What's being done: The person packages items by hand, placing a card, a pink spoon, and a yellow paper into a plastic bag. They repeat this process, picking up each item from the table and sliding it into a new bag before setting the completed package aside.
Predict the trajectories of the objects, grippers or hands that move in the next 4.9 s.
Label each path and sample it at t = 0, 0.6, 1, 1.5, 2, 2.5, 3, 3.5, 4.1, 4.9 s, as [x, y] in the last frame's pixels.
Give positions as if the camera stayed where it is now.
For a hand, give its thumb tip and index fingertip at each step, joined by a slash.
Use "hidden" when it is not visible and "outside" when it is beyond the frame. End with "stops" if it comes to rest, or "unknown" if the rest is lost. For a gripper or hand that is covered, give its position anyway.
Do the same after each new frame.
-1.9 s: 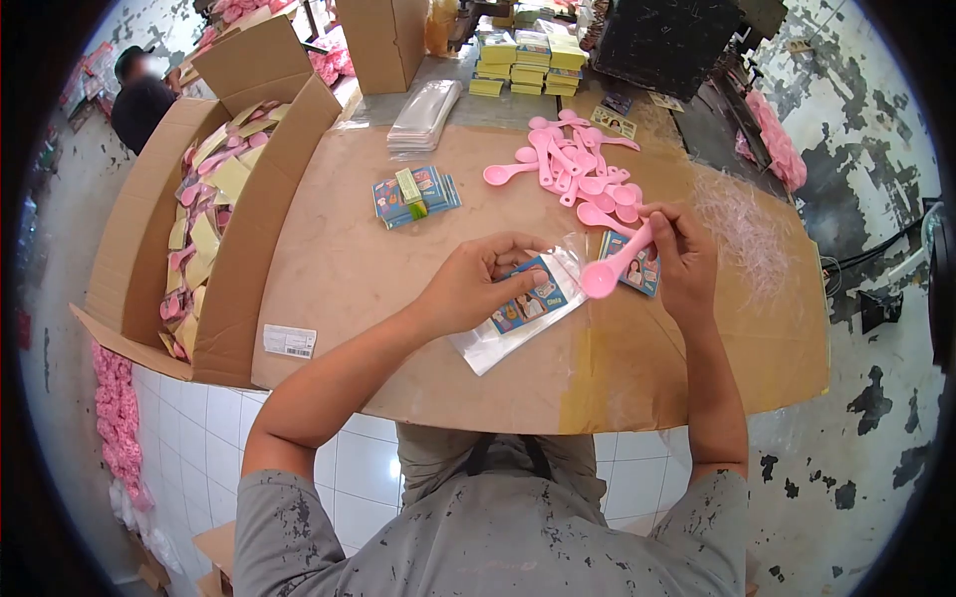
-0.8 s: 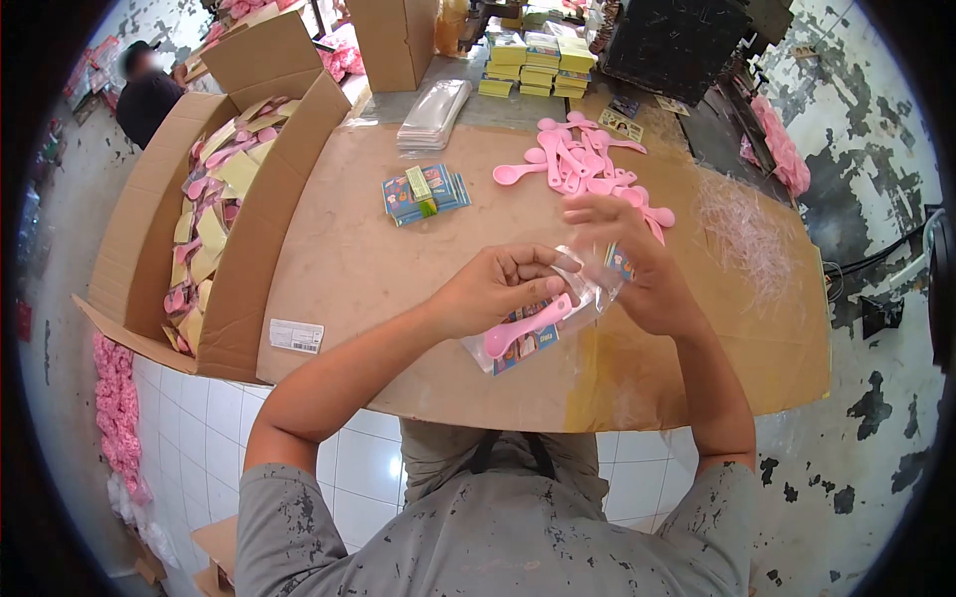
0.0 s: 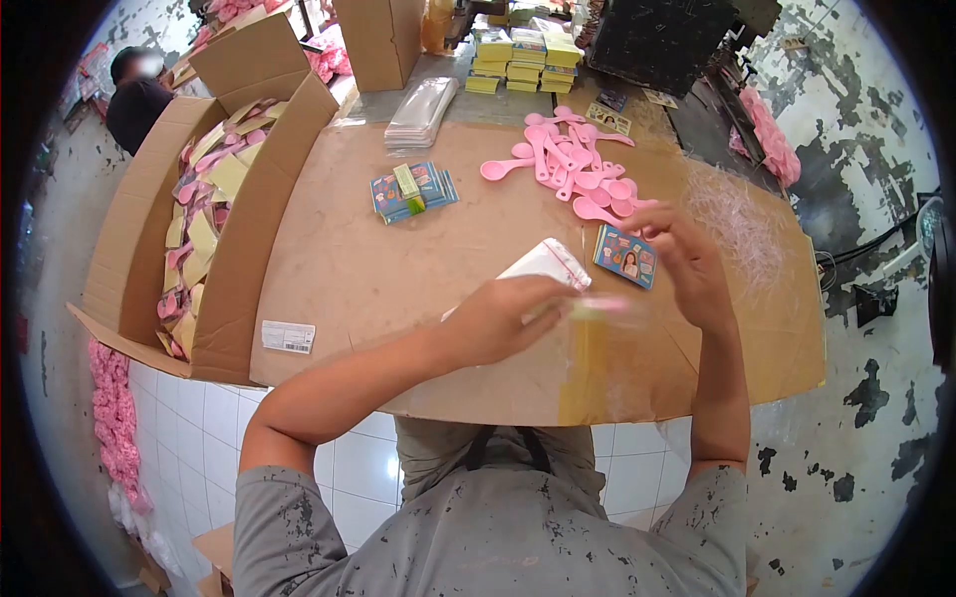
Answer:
clear plastic bag: [600, 310] [575, 271] [539, 306] [535, 306] [538, 290] [543, 289] [554, 288] [567, 285] [569, 291] [561, 295]
blue card with yellow back: [589, 315] [579, 290] [537, 326] [529, 332] [536, 304] [541, 302] [552, 298] [566, 292] [565, 301] [561, 305]
pink plastic spoon: [600, 304] [578, 276] [566, 273] [553, 271] [541, 269] [542, 265] [551, 253] [566, 257] [564, 266] [559, 268]
left hand: [560, 318]/[568, 292] [564, 294]/[574, 245] [547, 280]/[555, 229] [545, 293]/[557, 235] [540, 256]/[548, 228] [534, 248]/[545, 232] [532, 253]/[542, 233] [527, 266]/[546, 241] [540, 284]/[557, 271] [508, 242]/[515, 240]
right hand: [643, 243]/[635, 226] [599, 254]/[603, 250] [580, 242]/[582, 222] [616, 198]/[627, 188] [774, 240]/[776, 208] [574, 276]/[565, 242] [582, 254]/[573, 242] [594, 256]/[581, 249] [586, 260]/[576, 254] [574, 269]/[563, 260]

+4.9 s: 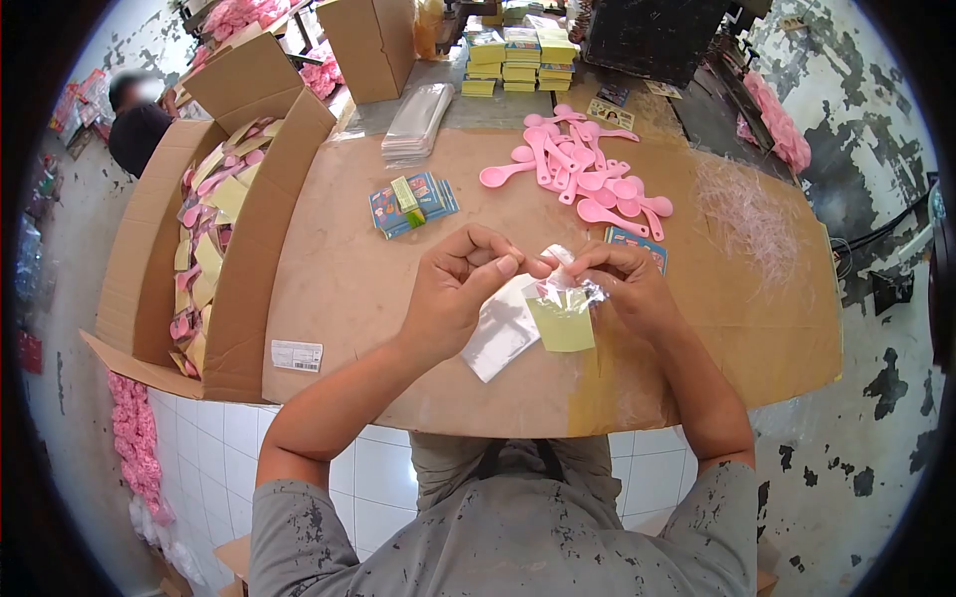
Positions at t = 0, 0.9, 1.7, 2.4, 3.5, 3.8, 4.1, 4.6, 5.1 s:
blue card with yellow back: [642, 248] [642, 248] [642, 248] [642, 248] [642, 248] [634, 259] [641, 253] [599, 305] [582, 310]
left hand: [503, 257]/[511, 254] [536, 275]/[547, 256] [528, 271]/[546, 263] [537, 282]/[545, 257] [437, 181]/[437, 160] [535, 281]/[527, 256] [533, 277]/[521, 261] [533, 279]/[526, 266] [525, 270]/[524, 259]
right hand: [577, 278]/[566, 269] [584, 271]/[576, 259] [593, 269]/[579, 264] [577, 282]/[569, 247] [634, 247]/[637, 229] [646, 261]/[651, 240] [654, 249]/[658, 236] [602, 306]/[599, 297] [585, 315]/[580, 303]

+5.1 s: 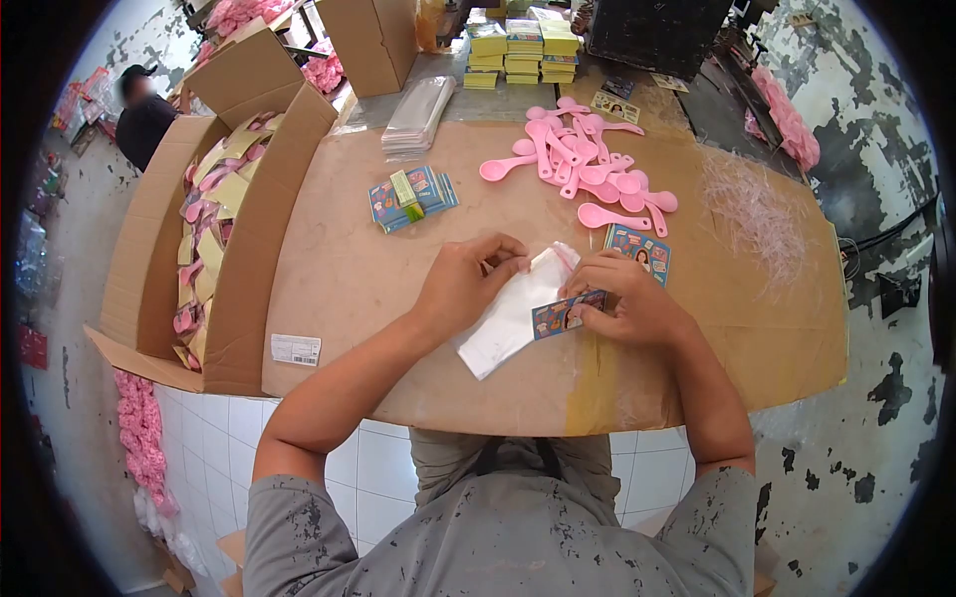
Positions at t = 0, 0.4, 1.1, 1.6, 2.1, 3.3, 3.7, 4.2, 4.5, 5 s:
clear plastic bag: [523, 303] [517, 248] [519, 307] [518, 307] [518, 300] [493, 361] [519, 304] [513, 338] [518, 339] [525, 323]
blue card with yellow back: [568, 313] [589, 263] [563, 272] [513, 318] [504, 312] [453, 401] [463, 393] [477, 384] [484, 377] [488, 360]
pink plastic spoon: [611, 218] [611, 218] [611, 218] [611, 218] [593, 215] [491, 361] [537, 311] [528, 307] [523, 304] [517, 300]
left hand: [524, 266]/[522, 254] [510, 238]/[513, 222] [544, 287]/[546, 245] [539, 278]/[543, 241] [535, 272]/[544, 246] [540, 308]/[565, 284] [543, 311]/[559, 256] [534, 289]/[541, 236] [534, 299]/[550, 251] [531, 268]/[544, 227]
right hand: [584, 313]/[578, 301] [599, 264]/[595, 250] [585, 256]/[586, 236] [574, 272]/[570, 256] [611, 222]/[610, 210] [573, 310]/[551, 303] [576, 251]/[568, 235] [556, 259]/[553, 241] [562, 249]/[564, 227] [780, 224]/[784, 198]

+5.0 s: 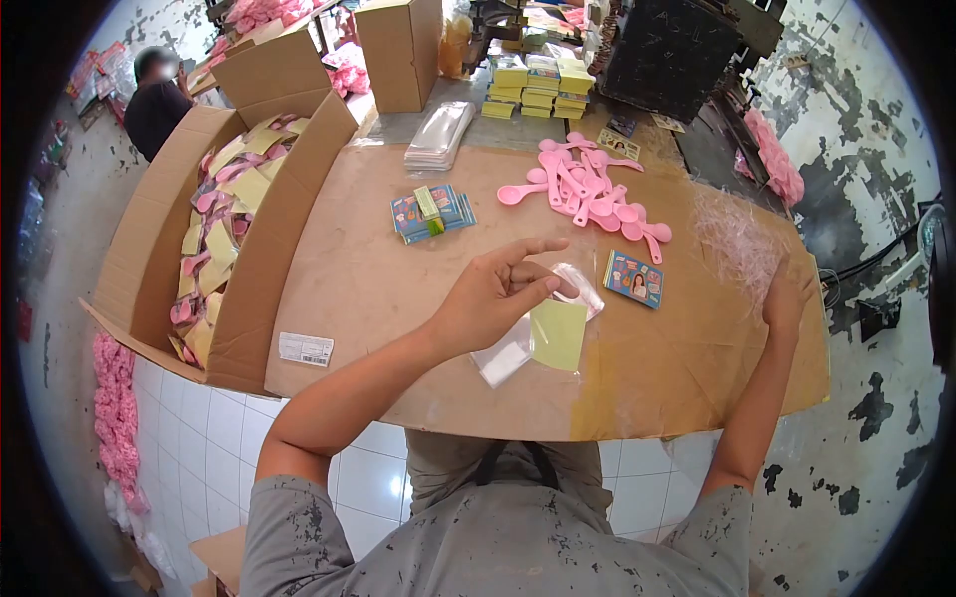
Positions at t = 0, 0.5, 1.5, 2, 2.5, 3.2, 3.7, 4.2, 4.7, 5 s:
clear plastic bag: [559, 321] [558, 313] [573, 309] [575, 312] [573, 293] hidden hidden hidden hidden hidden
blue card with yellow back: [557, 333] [556, 325] [572, 317] [573, 317] [573, 294] hidden hidden hidden hidden hidden
pink plastic spoon: [563, 296] [571, 288] [585, 274] hidden hidden hidden hidden hidden hidden hidden
blue card with yellow back: [633, 279] hidden hidden hidden hidden [643, 276] [604, 310] [630, 256] [615, 278] [578, 291]
left hand: [555, 279]/[566, 246] [552, 274]/[563, 257] [547, 271]/[566, 273] [555, 289]/[563, 273] [550, 294]/[556, 276] [536, 285]/[533, 266] [536, 284]/[531, 269] [551, 282]/[549, 252] [561, 309]/[570, 266] [556, 294]/[562, 257]
right hand: [763, 252]/[767, 230] [591, 300]/[584, 278] [601, 288]/[591, 280] [599, 286]/[591, 264] [597, 292]/[590, 253] [649, 276]/[653, 262] [590, 318]/[587, 305] [628, 263]/[630, 241] [601, 278]/[604, 259] [591, 304]/[581, 292]

